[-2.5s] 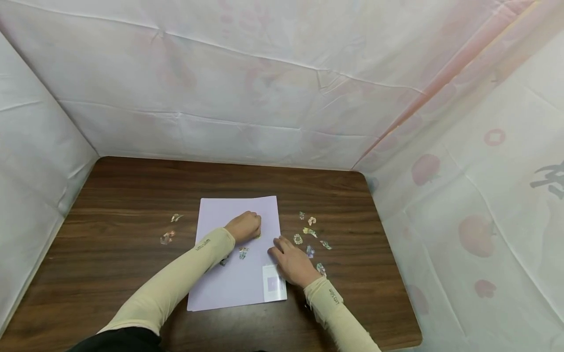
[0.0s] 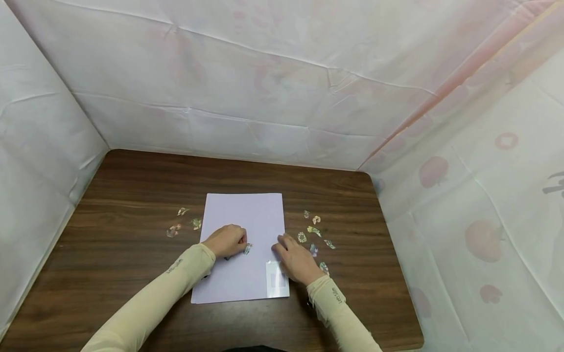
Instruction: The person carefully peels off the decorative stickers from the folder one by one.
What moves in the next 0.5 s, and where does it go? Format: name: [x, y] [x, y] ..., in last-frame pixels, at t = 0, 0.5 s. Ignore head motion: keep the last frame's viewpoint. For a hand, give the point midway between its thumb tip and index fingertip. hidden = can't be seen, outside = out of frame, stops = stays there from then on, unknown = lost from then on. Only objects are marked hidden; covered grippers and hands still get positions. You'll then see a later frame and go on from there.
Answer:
blue-green flower sticker: [248, 248] [233, 241]
left hand: [241, 247] [226, 241]

